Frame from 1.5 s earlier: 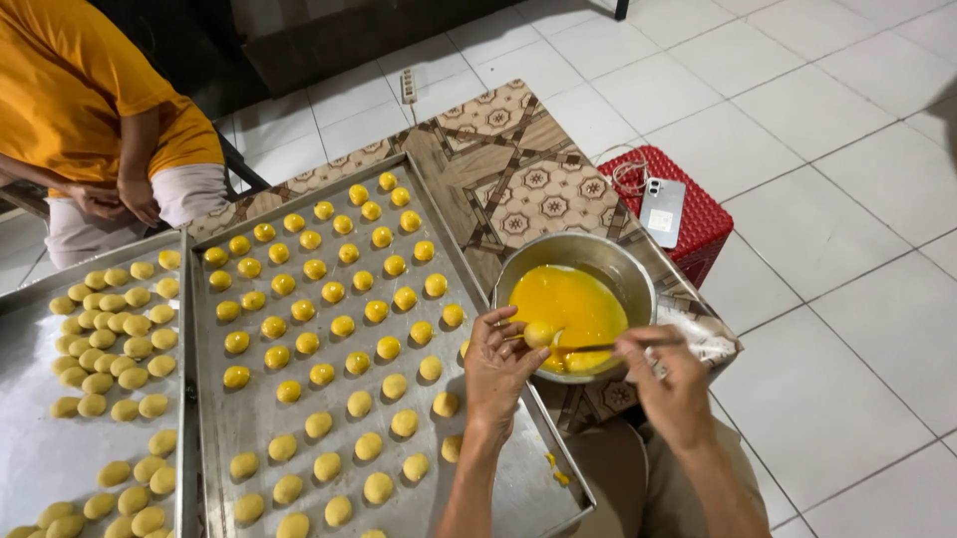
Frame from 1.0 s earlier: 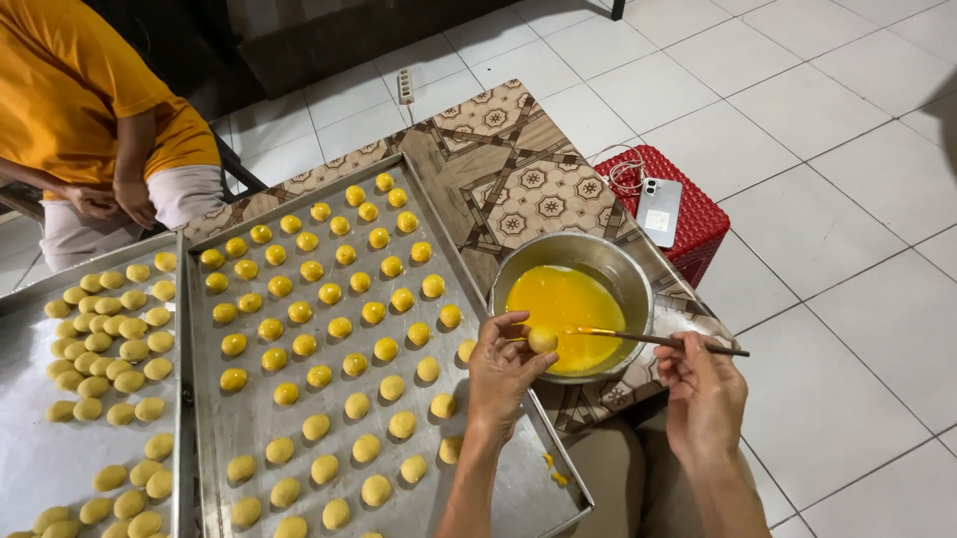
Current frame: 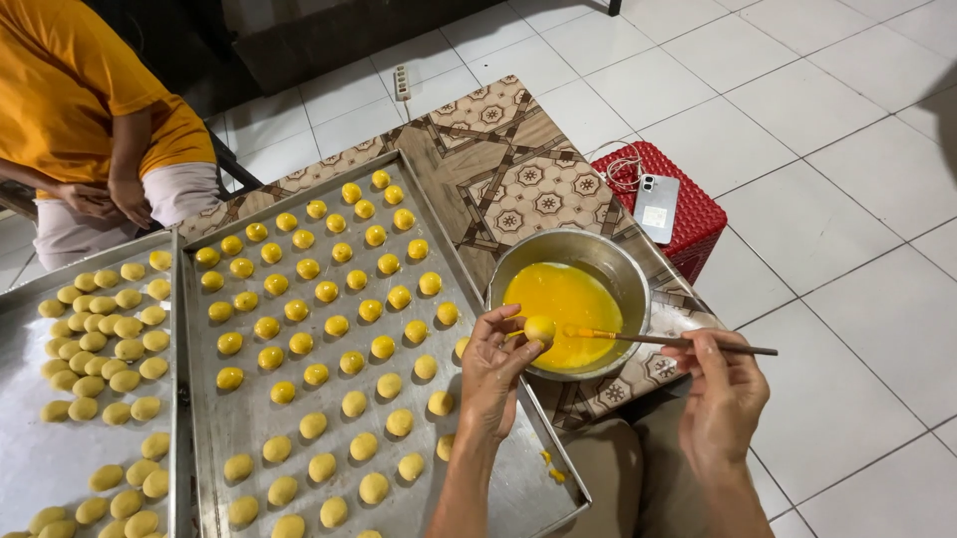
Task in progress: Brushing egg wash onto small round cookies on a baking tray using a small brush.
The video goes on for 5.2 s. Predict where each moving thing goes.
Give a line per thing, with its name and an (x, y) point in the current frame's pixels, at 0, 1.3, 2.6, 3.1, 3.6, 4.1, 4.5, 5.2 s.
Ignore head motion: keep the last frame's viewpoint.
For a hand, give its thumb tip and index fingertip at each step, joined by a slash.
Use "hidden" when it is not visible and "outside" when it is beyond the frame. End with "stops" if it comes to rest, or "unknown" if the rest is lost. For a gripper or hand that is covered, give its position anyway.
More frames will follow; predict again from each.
small wooden-handled brush: (670, 341) (652, 337) (667, 340) (658, 347) (656, 348) (664, 351) (654, 355) (658, 345)
right hand: (700, 339)/(696, 336) (674, 334)/(671, 326) (695, 338)/(691, 335) (682, 346)/(677, 345) (678, 353)/(675, 345) (688, 361)/(690, 351) (679, 362)/(676, 353) (680, 350)/(680, 339)

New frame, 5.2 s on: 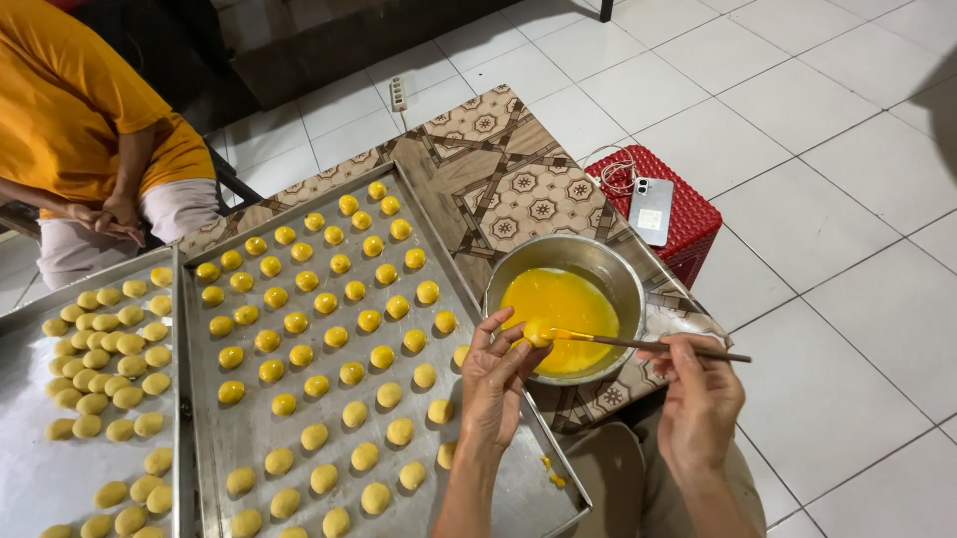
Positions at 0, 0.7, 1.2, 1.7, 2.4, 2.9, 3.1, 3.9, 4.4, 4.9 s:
small wooden-handled brush: (652, 347) (658, 345) (659, 344) (671, 345) (642, 327) (641, 319) (638, 320) (631, 319) (584, 341) (625, 331)
round yellow cookie: (538, 333) (551, 345) (545, 345) (539, 339) (242, 410) (245, 411) (250, 410) (246, 424) stops
left hand: (529, 345)/(509, 312) (533, 351)/(524, 315) (527, 356)/(524, 315) (521, 347)/(515, 314) (220, 428)/(211, 413) (228, 418)/(217, 407) (232, 416)/(222, 405) (215, 430)/(212, 410) (432, 389)/(427, 360) (474, 369)/(468, 340)
right hand: (674, 351)/(674, 340) (687, 340)/(683, 336) (689, 342)/(689, 340) (701, 342)/(702, 339) (683, 319)/(676, 321) (693, 311)/(680, 311) (689, 309)/(677, 312) (681, 311)/(671, 312) (586, 347)/(583, 330) (640, 319)/(630, 323)

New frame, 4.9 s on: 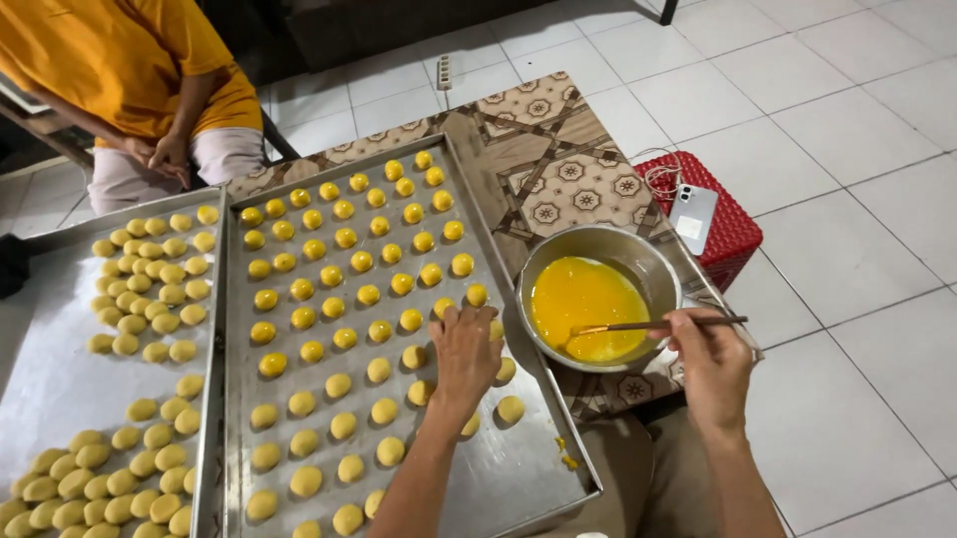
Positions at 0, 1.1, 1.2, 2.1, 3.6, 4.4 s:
small wooden-handled brush: (658, 324) (705, 332) (697, 331) (694, 331) (694, 349) (694, 347)
round yellow cookie: (495, 330) (578, 323) (580, 324) (593, 329) (584, 325) (580, 321)
left hand: (495, 344)/(494, 316) (586, 340)/(573, 293) (586, 342)/(575, 295) (594, 350)/(575, 293) (592, 346)/(562, 291) (583, 337)/(552, 286)
right hand: (675, 314)/(664, 317) (732, 329)/(723, 326) (728, 328)/(720, 325) (725, 329)/(720, 323) (725, 351)/(719, 348) (725, 348)/(720, 346)

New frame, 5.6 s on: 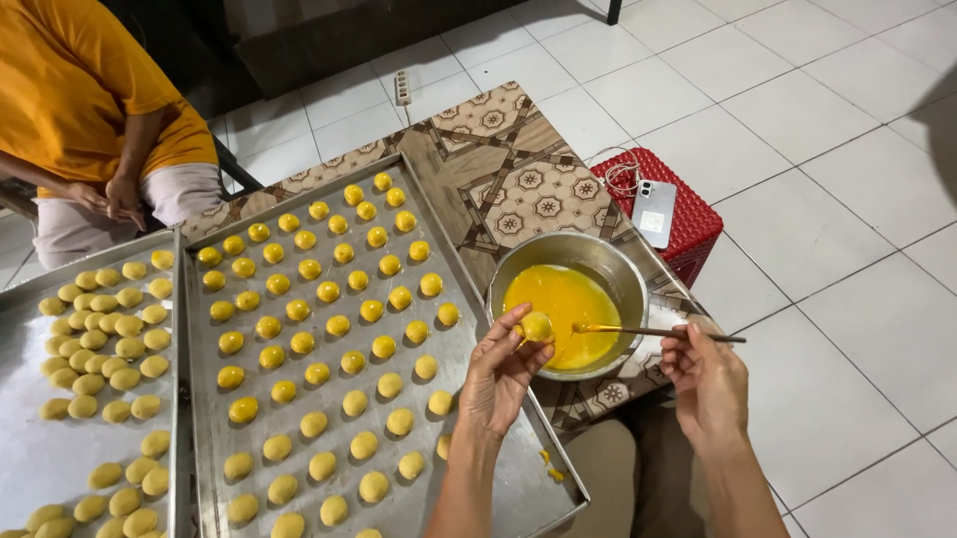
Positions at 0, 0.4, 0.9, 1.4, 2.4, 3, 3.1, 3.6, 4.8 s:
small wooden-handled brush: (659, 333) (667, 332) (657, 333) (655, 327) (650, 318) (652, 311) (657, 310) (657, 301) (664, 324)
round yellow cookie: (535, 327) (552, 332) (551, 334) (552, 338) (556, 344) (561, 345) (563, 346) (558, 346) (554, 344)
left hand: (521, 334)/(525, 307) (534, 336)/(539, 319) (534, 337)/(539, 319) (534, 336)/(538, 324) (557, 358)/(543, 317) (561, 364)/(545, 318) (561, 365)/(544, 317) (555, 367)/(538, 315) (556, 362)/(534, 315)
right hand: (688, 327)/(676, 331) (697, 329)/(687, 329) (683, 325)/(679, 325) (685, 322)/(676, 322) (683, 302)/(673, 306) (685, 293)/(676, 297) (688, 291)/(680, 294) (681, 286)/(672, 287) (696, 312)/(687, 318)

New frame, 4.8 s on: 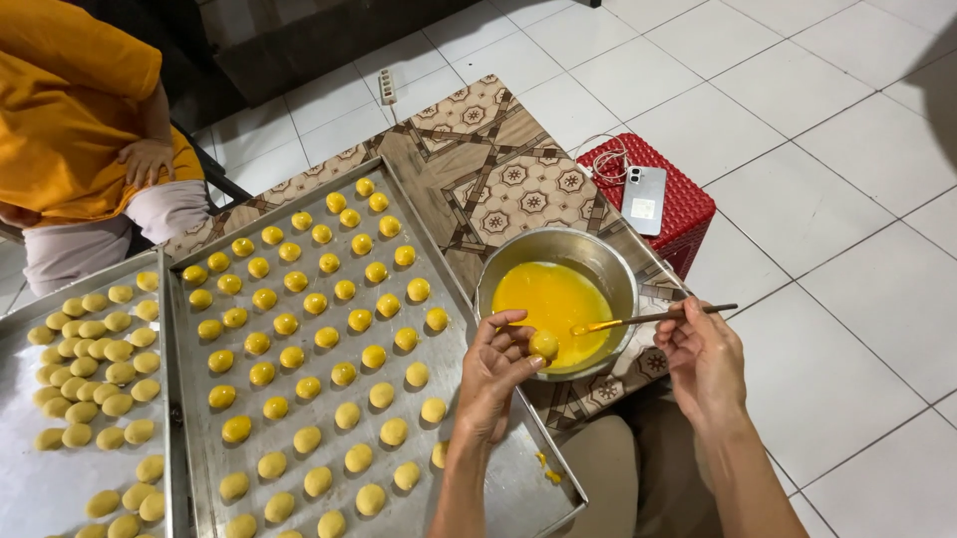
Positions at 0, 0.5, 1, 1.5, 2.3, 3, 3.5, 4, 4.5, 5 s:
small wooden-handled brush: (655, 317) (636, 314) (635, 316) (638, 323) (643, 319) (654, 322) (655, 322) (658, 316) (654, 313) (594, 318)
round yellow cookie: (543, 345) (548, 350) (538, 339) (530, 336) (527, 336) (461, 351) (462, 354) (453, 359) stops
left hand: (545, 364)/(521, 316) (544, 365)/(528, 319) (532, 356)/(517, 317) (523, 349)/(508, 311) (523, 349)/(509, 312) (464, 360)/(447, 336) (462, 358)/(449, 339) (429, 354)/(422, 339) (428, 364)/(429, 341) (420, 382)/(406, 355)
right hand: (686, 302)/(678, 309) (666, 297)/(661, 302) (665, 303)/(656, 307) (668, 314)/(659, 313) (675, 311)/(664, 311) (678, 312)/(673, 317) (683, 310)/(676, 316) (684, 306)/(674, 313) (679, 299)/(673, 307) (593, 322)/(588, 324)

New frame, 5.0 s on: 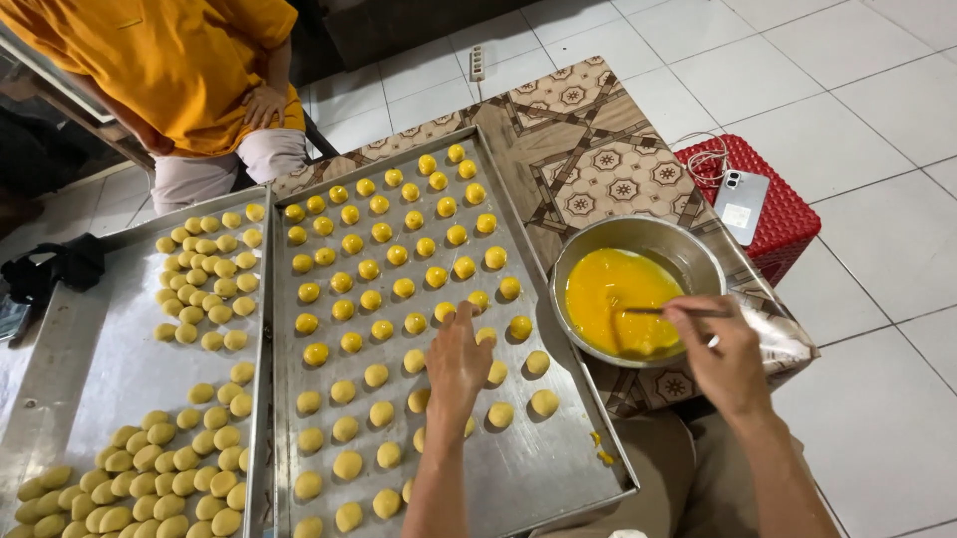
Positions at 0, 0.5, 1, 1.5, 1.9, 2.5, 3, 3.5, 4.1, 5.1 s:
small wooden-handled brush: (673, 311) (674, 315) (734, 316) (735, 317) (726, 319) (725, 321) (719, 326) (720, 326) (724, 333) (725, 317)
round yellow cookie: (486, 338) (487, 336) (573, 306) (620, 316) (619, 315) (619, 316) (616, 313) (614, 312) (609, 313) (618, 316)
left hand: (485, 343)/(475, 316) (493, 348)/(480, 318) (581, 328)/(558, 277) (622, 336)/(602, 288) (623, 334)/(600, 287) (620, 333)/(595, 286) (616, 326)/(592, 286) (611, 323)/(592, 289) (602, 324)/(586, 293) (599, 323)/(601, 300)
right hand: (670, 315)/(665, 317) (676, 308)/(668, 313) (773, 310)/(756, 313) (776, 312)/(755, 312) (764, 309)/(746, 312) (764, 315)/(747, 313) (757, 322)/(741, 317) (754, 329)/(748, 323) (756, 335)/(754, 330) (770, 307)/(751, 313)

